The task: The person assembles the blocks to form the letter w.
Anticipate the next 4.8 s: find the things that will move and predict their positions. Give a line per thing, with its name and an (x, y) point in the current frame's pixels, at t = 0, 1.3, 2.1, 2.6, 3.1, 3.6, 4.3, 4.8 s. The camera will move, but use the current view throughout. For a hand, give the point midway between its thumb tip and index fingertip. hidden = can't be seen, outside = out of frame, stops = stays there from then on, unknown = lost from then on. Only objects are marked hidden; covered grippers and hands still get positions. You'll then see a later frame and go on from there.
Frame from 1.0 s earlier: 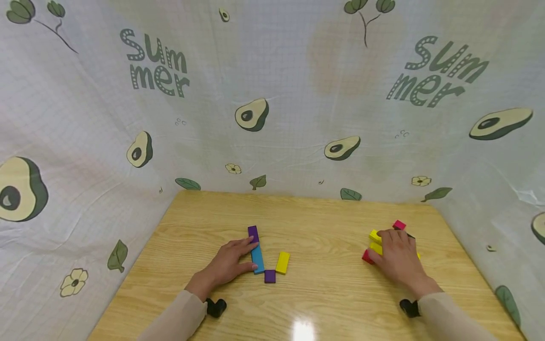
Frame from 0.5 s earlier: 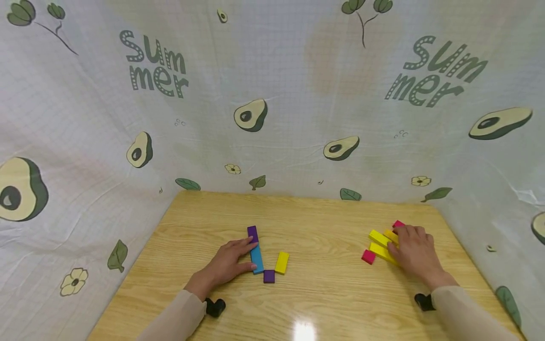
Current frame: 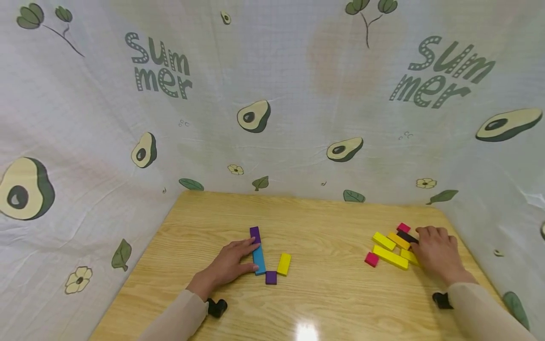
black rectangular block: (408, 237) (404, 234) (369, 233) (335, 242) (309, 249) (304, 247) (303, 245) (294, 243)
right hand: (422, 241) (418, 241) (381, 239) (345, 246) (317, 249) (310, 245) (311, 253) (301, 247)

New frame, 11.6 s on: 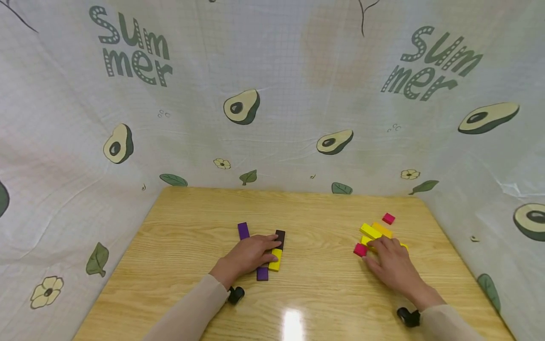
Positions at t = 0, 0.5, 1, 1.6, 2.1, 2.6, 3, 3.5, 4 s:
small red square block: (360, 250) (360, 249) (356, 249) (356, 250) (337, 236) (305, 228) (293, 226) (290, 227) (289, 226)
right hand: (370, 255) (367, 256) (362, 252) (364, 254) (344, 241) (311, 231) (300, 229) stops

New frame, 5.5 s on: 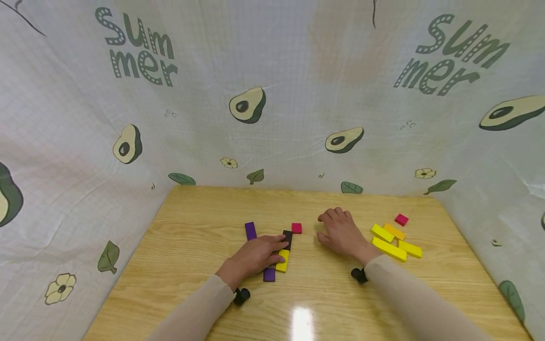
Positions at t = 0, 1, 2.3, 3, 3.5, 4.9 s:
short yellow block: (382, 233) (382, 233) (374, 229) (375, 231) (369, 232) (309, 242)
right hand: (322, 229) (378, 231) (380, 233) (380, 233) (376, 235) (314, 245)

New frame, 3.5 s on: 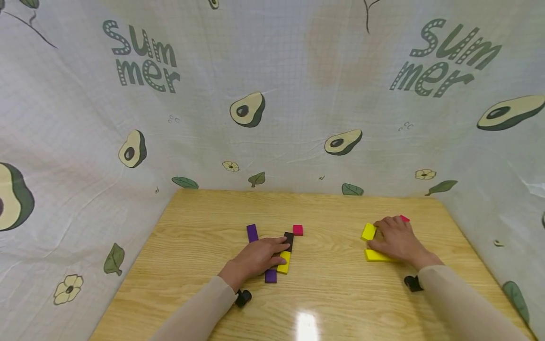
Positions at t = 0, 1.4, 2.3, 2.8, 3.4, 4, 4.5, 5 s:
short yellow block: (369, 232) (310, 242) stops
right hand: (376, 236) (314, 246) (314, 244) (314, 244) (313, 243) (326, 237) (370, 228) (399, 233)

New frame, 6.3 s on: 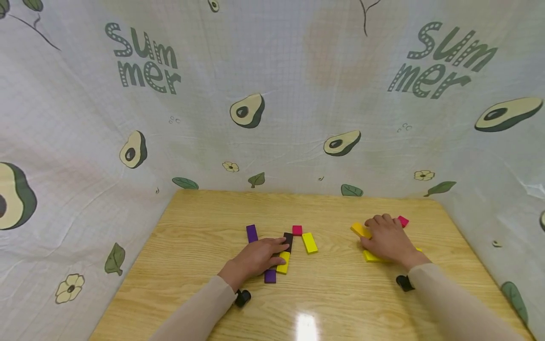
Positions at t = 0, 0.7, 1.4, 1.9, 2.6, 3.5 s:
orange rectangular block: (362, 231) (356, 232) (354, 232) (336, 247) (323, 266) (317, 264)
right hand: (369, 235) (365, 235) (359, 236) (341, 249) (328, 269) (321, 268)

